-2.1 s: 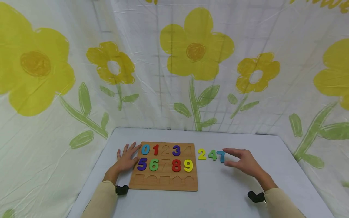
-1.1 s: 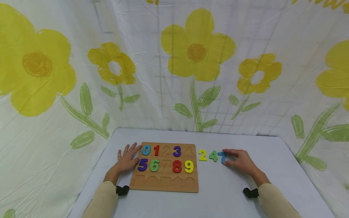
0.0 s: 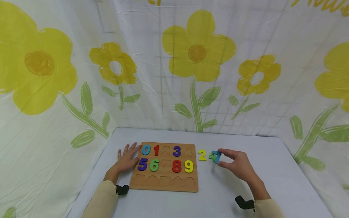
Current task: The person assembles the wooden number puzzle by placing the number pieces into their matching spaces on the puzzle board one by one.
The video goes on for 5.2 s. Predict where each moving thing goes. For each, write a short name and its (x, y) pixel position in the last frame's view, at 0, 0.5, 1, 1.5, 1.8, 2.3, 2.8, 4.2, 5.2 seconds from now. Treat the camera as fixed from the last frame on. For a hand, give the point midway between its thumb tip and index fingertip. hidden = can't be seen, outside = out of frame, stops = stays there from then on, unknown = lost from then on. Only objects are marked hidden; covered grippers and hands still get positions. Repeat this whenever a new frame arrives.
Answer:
blue number 7 piece: (217, 157) (202, 157) (187, 157) (174, 159) (169, 162) (166, 165) stops
right hand: (216, 157) (200, 157) (184, 157) (171, 160) (165, 163) (162, 166) (162, 166) (214, 155) (212, 156)

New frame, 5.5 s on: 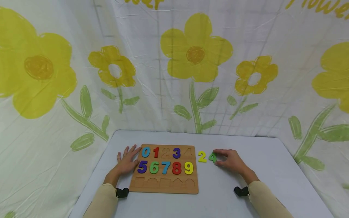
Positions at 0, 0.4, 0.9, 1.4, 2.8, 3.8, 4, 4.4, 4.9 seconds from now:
green number 4 piece: (213, 157) (213, 157) (214, 155) (207, 149) (188, 153) stops
right hand: (212, 158) (212, 158) (213, 155) (206, 149) (186, 154) (187, 154) (186, 154) (186, 154) (192, 152)

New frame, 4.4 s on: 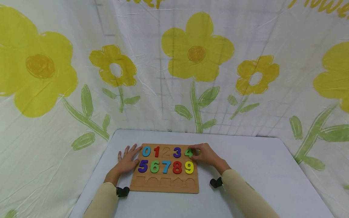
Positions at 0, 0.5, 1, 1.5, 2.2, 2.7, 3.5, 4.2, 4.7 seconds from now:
yellow number 2 piece: (202, 156) (202, 156) (202, 156) (202, 156) (202, 156) (202, 156) (199, 149) (182, 145) (171, 146)
right hand: (187, 153) (192, 151) (204, 153) (204, 156) (201, 157) (201, 157) (198, 150) (181, 146) (170, 146)

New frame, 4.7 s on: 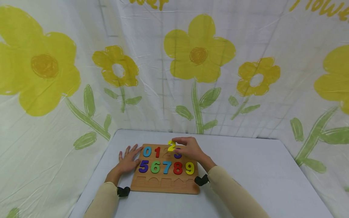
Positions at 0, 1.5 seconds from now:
yellow number 2 piece: (172, 146) (166, 153)
right hand: (171, 146) (163, 153)

